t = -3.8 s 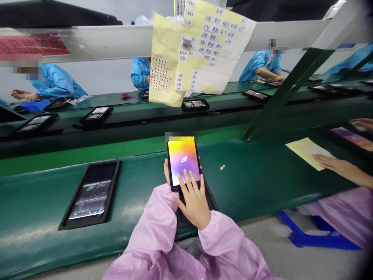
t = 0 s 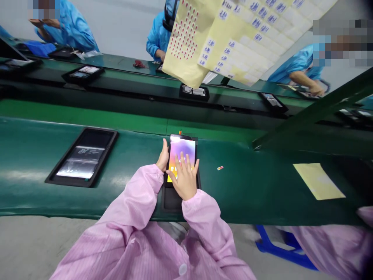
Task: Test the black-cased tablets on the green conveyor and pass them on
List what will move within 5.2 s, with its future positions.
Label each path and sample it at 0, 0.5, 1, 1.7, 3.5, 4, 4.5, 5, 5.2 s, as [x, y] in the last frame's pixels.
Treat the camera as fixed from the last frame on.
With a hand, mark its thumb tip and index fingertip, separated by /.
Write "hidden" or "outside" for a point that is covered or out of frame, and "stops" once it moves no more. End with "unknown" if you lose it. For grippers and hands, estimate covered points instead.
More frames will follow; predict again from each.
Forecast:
black tablet with colourful screen: [182, 159] [182, 163] [182, 163] [182, 162] [179, 157] [181, 164] [185, 173] stops
left hand: [165, 139]/[183, 146] [165, 143]/[184, 148] [166, 143]/[185, 148] [165, 144]/[184, 147] [158, 146]/[174, 144] unknown
right hand: [168, 170]/[176, 154] [165, 193]/[174, 173] [166, 194]/[174, 174] [183, 175]/[187, 161] [158, 184]/[173, 168] [205, 146]/[201, 138] [185, 149]/[185, 150] [188, 157]/[188, 154] [188, 153]/[187, 154]

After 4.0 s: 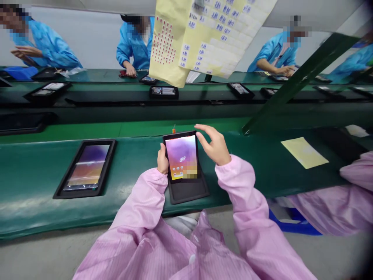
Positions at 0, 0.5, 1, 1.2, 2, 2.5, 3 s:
black tablet with colourful screen: [181, 156] [186, 161] [187, 164] [187, 163] [186, 162] [186, 162] [186, 171]
small test card with orange tab: [174, 131] hidden hidden hidden hidden hidden [210, 155]
right hand: [198, 135]/[194, 129] [182, 140]/[182, 142] [184, 146]/[185, 144] [184, 143]/[184, 144] [183, 142]/[181, 144] [184, 138]/[185, 140] [212, 152]/[211, 154]

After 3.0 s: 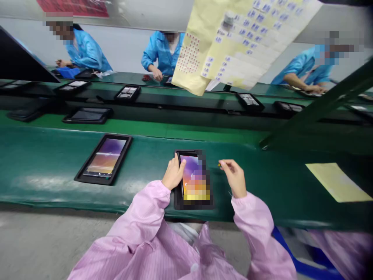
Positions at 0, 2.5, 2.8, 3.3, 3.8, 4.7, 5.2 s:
black tablet with colourful screen: [193, 177] [241, 135] stops
black tablet tray: [194, 181] [242, 138] stops
black tablet with colourful screen: [106, 157] [192, 161] [189, 165] [189, 169] [188, 171] [192, 167] [192, 174]
black tablet tray: [105, 159] [192, 164] [189, 168] [189, 172] [188, 174] [188, 177] [188, 177]
tablet in black tray: [88, 115] [106, 132] [92, 160] [90, 164] stops
small test card with orange tab: [220, 165] [206, 166] [202, 166] [201, 163] [200, 160] hidden hidden
left hand: [185, 160]/[181, 155] [88, 132]/[90, 137] [71, 173]/[61, 161] [191, 150]/[181, 146] [192, 159]/[183, 148] [198, 152]/[189, 145] [202, 153]/[198, 156]
right hand: [222, 162]/[222, 163] [208, 161]/[206, 164] [206, 162]/[204, 165] [206, 162]/[205, 164] [206, 161]/[203, 162] [198, 183]/[194, 182] [219, 174]/[214, 173]

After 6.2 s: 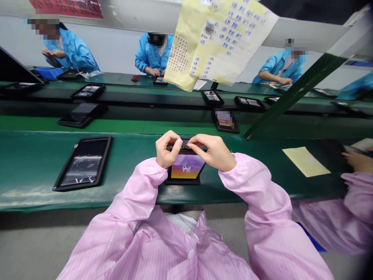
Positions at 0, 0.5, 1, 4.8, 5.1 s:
black tablet with colourful screen: [186, 162] [187, 162] [187, 161] [182, 150] [182, 151]
black tablet tray: [183, 167] [183, 167] [183, 167] [182, 149] [186, 150]
tablet in black tray: [82, 114] [82, 114] [82, 114] [81, 161] [81, 162]
left hand: [181, 140]/[180, 145] [180, 139]/[179, 143] [180, 137]/[178, 141] [79, 172]/[30, 176] [146, 142]/[140, 136]
right hand: [189, 146]/[188, 148] [186, 146]/[187, 150] [185, 144]/[187, 147] [198, 149]/[198, 144] [196, 150]/[196, 145]

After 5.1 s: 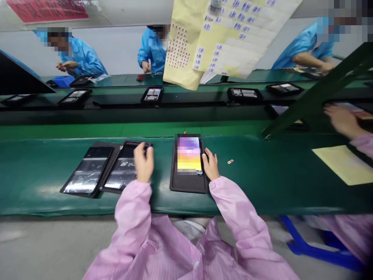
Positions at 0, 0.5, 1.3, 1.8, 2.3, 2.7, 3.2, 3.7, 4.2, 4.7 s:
black tablet with colourful screen: [189, 155] [189, 160] [188, 165] [193, 165] [191, 162] [185, 153] [184, 152] [184, 154] [180, 151] [180, 151]
black tablet tray: [189, 165] [187, 174] stops
left hand: [149, 148]/[143, 141] [169, 141]/[170, 138] [163, 138]/[166, 142] [169, 139]/[187, 139] [171, 143]/[183, 141] [162, 145]/[173, 137] [162, 145]/[172, 135] [158, 142]/[167, 139] [155, 144]/[166, 135] [155, 143]/[166, 136]
right hand: [204, 154]/[205, 147] [204, 153]/[203, 146] [211, 153]/[210, 146] [224, 152]/[213, 145] [197, 167]/[201, 153] [169, 163]/[179, 148] [169, 172]/[174, 157] [206, 174]/[219, 166] [170, 165]/[183, 150] [165, 179]/[175, 163]

